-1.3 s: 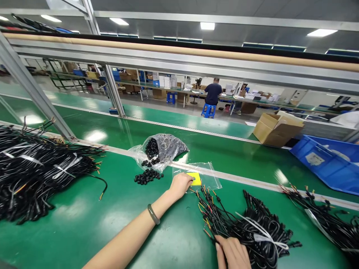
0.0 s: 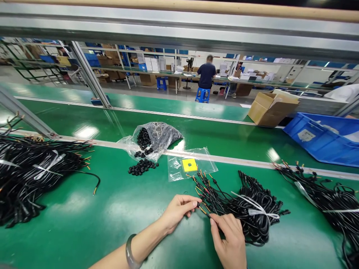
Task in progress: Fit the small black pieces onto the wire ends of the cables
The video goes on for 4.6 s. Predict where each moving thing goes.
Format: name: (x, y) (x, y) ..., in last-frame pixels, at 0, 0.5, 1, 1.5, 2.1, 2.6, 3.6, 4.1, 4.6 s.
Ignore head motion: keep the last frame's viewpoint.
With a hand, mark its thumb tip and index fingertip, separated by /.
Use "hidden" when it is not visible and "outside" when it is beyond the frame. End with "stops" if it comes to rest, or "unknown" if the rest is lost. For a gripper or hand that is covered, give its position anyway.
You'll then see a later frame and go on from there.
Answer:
small black plastic piece: (199, 204) (203, 212) (205, 224) (207, 225) (208, 225) (208, 230) (209, 228) (209, 224) (209, 223)
black cable with orange wire tips: (209, 215) (208, 217) (209, 224) (210, 225) (210, 225) (210, 230) (212, 229) (215, 228) (213, 226)
left hand: (201, 203)/(203, 202) (205, 214)/(205, 208) (205, 225)/(206, 223) (207, 228)/(206, 230) (206, 225)/(209, 224) (206, 230)/(212, 231) (210, 230)/(211, 228) (210, 228)/(211, 224) (211, 228)/(212, 225)
right hand: (213, 221)/(210, 218) (212, 222)/(208, 219) (213, 225)/(209, 227) (213, 227)/(208, 230) (213, 228)/(208, 228) (213, 229)/(210, 235) (214, 228)/(211, 233) (214, 228)/(210, 226) (214, 225)/(210, 227)

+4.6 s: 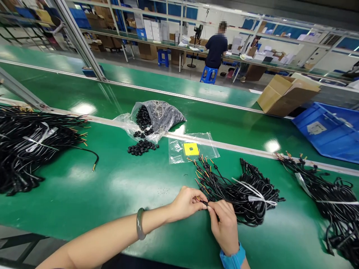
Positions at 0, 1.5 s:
tied bundle of black cables: (244, 193) (275, 193)
left hand: (207, 208)/(208, 205) (184, 172)/(180, 163)
right hand: (211, 206)/(207, 207) (317, 212)/(313, 186)

